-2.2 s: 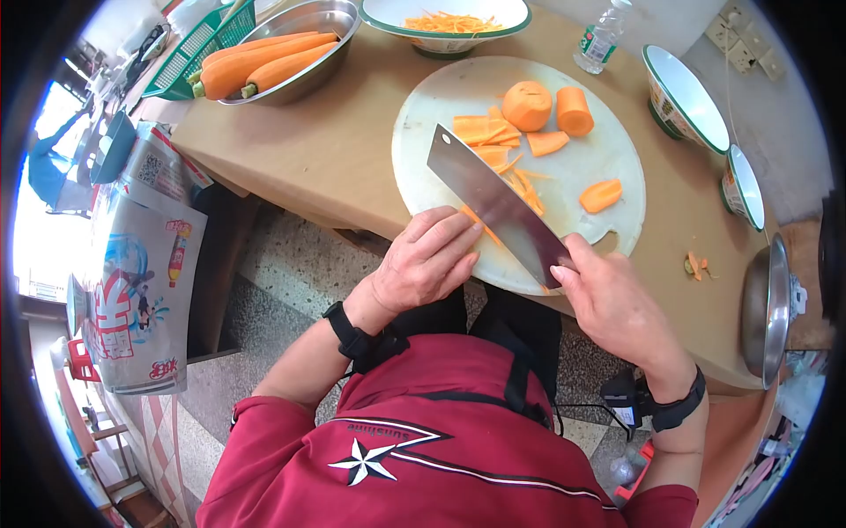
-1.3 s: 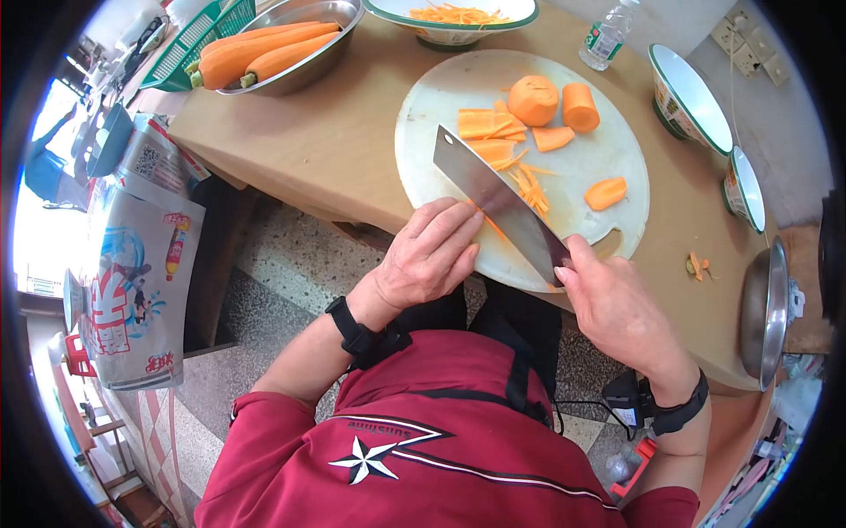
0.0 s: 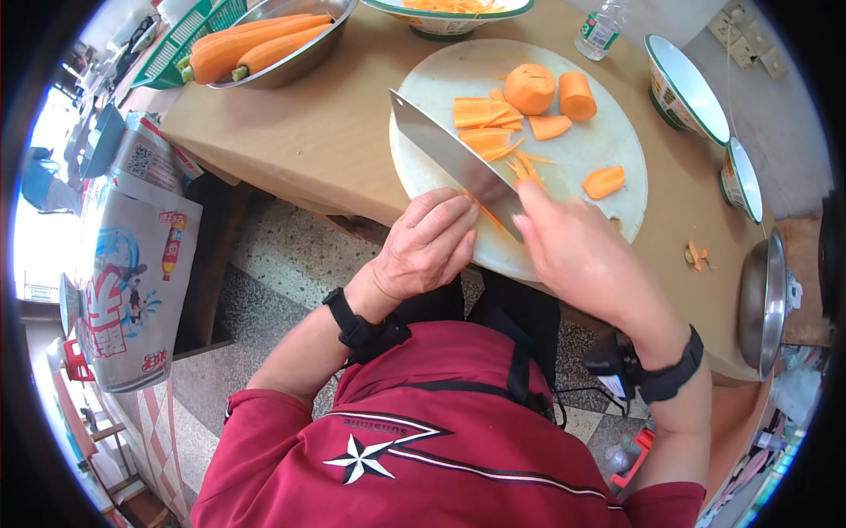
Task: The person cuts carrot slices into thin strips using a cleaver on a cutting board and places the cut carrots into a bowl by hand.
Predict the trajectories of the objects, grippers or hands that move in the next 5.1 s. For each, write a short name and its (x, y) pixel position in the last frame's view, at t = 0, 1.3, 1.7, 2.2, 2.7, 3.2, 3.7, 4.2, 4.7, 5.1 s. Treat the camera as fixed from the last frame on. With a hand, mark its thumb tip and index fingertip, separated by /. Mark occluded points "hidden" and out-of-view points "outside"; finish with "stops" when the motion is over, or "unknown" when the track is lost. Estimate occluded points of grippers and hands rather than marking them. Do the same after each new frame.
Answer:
steel cleaver with black handle: (473, 177) (610, 157) (603, 161) (600, 160) (596, 160) (545, 207) (554, 192) (526, 189) (500, 179) (521, 184)
flat carrot slice: (486, 141) (486, 141) (503, 141) (486, 144) (459, 148) (436, 168) (470, 184) (472, 184) (473, 181) (468, 176)
narrow carrot strip: (484, 213) (542, 260) stops
left hand: (465, 232)/(475, 207) (499, 185)/(509, 172) (506, 186)/(516, 168) (480, 155)/(485, 126) (462, 140)/(451, 130) (431, 169)/(431, 154) (465, 188)/(468, 176) (466, 188)/(465, 181) (464, 186)/(461, 180) (467, 180)/(461, 177)
right hand: (519, 222)/(529, 205) (623, 195)/(605, 180) (617, 199)/(601, 181) unknown

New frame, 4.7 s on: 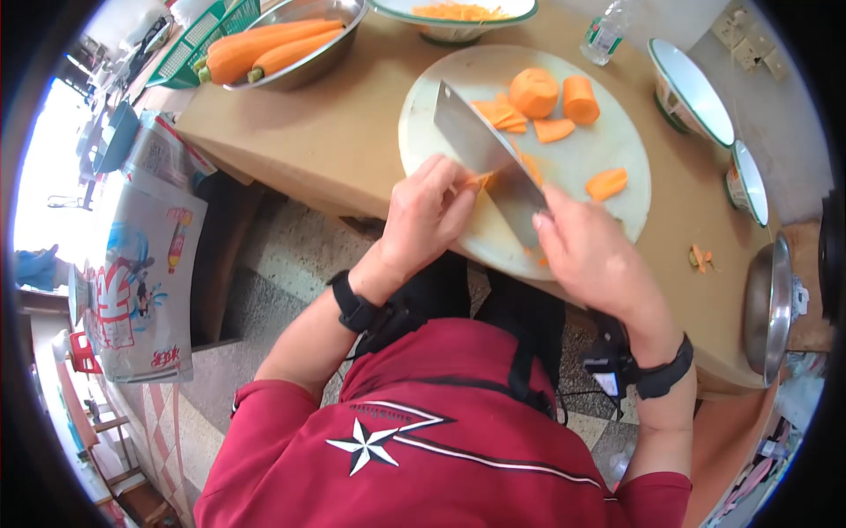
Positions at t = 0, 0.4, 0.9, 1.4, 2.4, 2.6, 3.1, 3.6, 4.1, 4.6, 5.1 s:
steel cleaver with black handle: (502, 178) (522, 183) (522, 178) (498, 173) (520, 177) (507, 176) (507, 171) (529, 175) (536, 166) (553, 167) (541, 177)
flat carrot slice: (477, 181) (472, 177) (471, 178) (473, 177) (470, 176) (470, 175) (472, 180) (464, 171) (473, 171) (460, 161) (462, 160)
left hand: (469, 186)/(465, 180) (471, 180)/(466, 177) (469, 180)/(464, 177) (469, 183)/(465, 178) (468, 180)/(464, 176) (468, 181)/(463, 176) (464, 180)/(463, 170) (457, 170)/(457, 161) (464, 169)/(464, 160) (454, 154)/(455, 145) (459, 155)/(459, 149)
right hand: (541, 219)/(548, 211) (565, 244)/(571, 238) (570, 246)/(572, 235) (535, 213)/(543, 207) (565, 244)/(573, 236) (552, 234)/(559, 227) (544, 215)/(552, 212) (564, 220)/(566, 234) (568, 215)/(567, 223) (578, 206)/(564, 202) (570, 227)/(557, 215)

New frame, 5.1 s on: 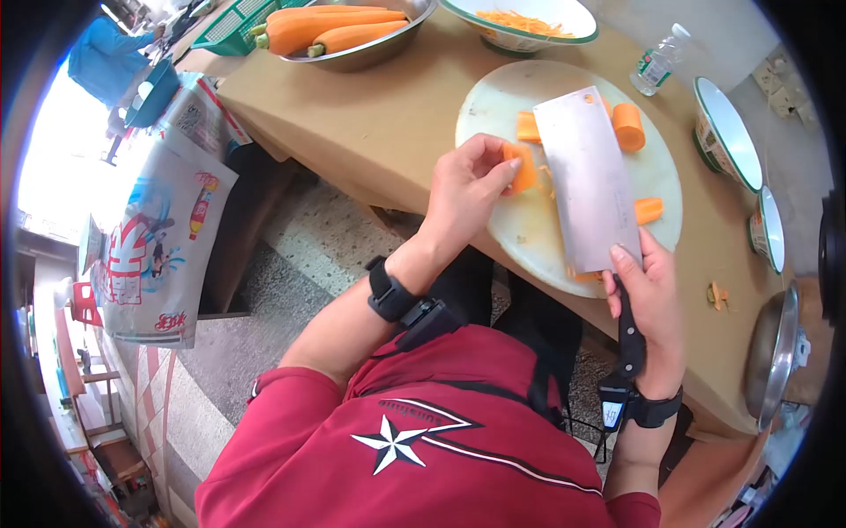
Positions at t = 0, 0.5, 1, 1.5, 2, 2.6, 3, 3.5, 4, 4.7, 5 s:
steel cleaver with black handle: (591, 195) (589, 190) (586, 189) (564, 193) (588, 186) (577, 186) (559, 188) (587, 182) (570, 189) (586, 179) (580, 181)
flat carrot slice: (518, 168) (540, 187) (540, 188) (540, 192) (535, 184) stops
left hand: (516, 162)/(515, 157) (531, 193)/(532, 184) (532, 193)/(532, 185) (528, 195)/(530, 188) stops
right hand: (612, 247)/(600, 234) (618, 272)/(620, 256) (616, 270)/(620, 256) (594, 251)/(600, 242) (620, 266)/(623, 252) (611, 269)/(619, 262) (593, 251)/(601, 243) (620, 263)/(623, 251) (605, 265)/(615, 260) (620, 260)/(625, 252) (614, 261)/(623, 252)

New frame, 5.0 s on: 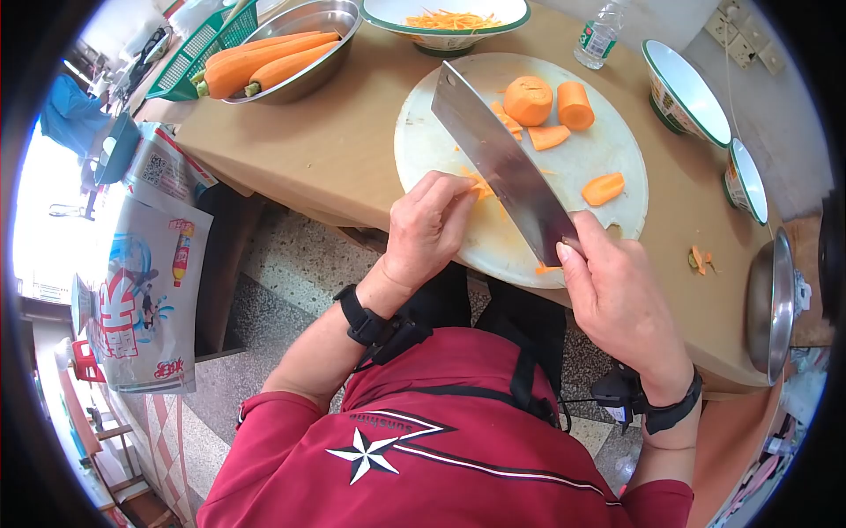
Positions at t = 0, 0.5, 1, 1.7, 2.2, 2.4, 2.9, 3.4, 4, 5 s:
steel cleaver with black handle: (513, 176) (495, 182) (512, 175) (503, 175) (490, 168) (488, 170) (496, 181) (517, 176) (512, 178) (489, 186)
right hand: (562, 251)/(571, 240) (539, 244)/(549, 236) (561, 247)/(569, 236) (555, 252)/(565, 237) (540, 243)/(545, 228) (533, 238)/(538, 225) (538, 231)/(545, 225) (566, 249)/(574, 240) (561, 256)/(567, 239) (527, 235)/(535, 226)

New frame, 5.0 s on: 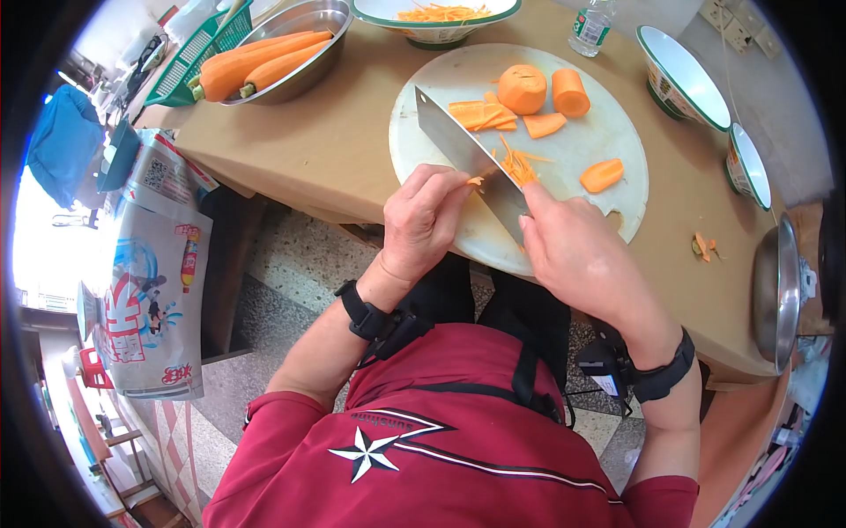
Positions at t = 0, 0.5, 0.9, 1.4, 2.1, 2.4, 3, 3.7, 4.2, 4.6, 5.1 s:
steel cleaver with black handle: (484, 174) (506, 165) (502, 172) (502, 166) (496, 178) (510, 158) (506, 162) (488, 167) (488, 171) (505, 163) (497, 168)
right hand: (524, 223)/(533, 213) (556, 235)/(563, 225) (553, 242)/(558, 226) (554, 238)/(559, 223) (542, 231)/(549, 225) (564, 233)/(567, 219) (558, 238)/(565, 223) (538, 229)/(544, 219) (535, 228)/(539, 218) (556, 239)/(562, 218) (548, 237)/(557, 227)

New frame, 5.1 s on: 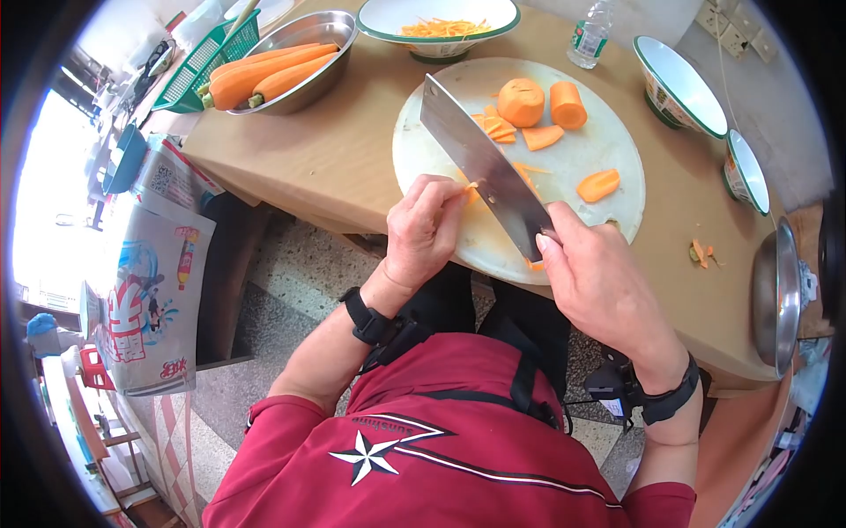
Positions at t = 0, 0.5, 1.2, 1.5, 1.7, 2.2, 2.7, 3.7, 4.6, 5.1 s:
right hand: (543, 244)/(551, 234) (518, 229)/(525, 221) (553, 240)/(561, 230) (544, 241)/(553, 234) (548, 244)/(555, 227) (548, 249)/(554, 230) (544, 245)/(552, 233) (540, 249)/(550, 238) (531, 249)/(541, 235) (534, 253)/(539, 236)

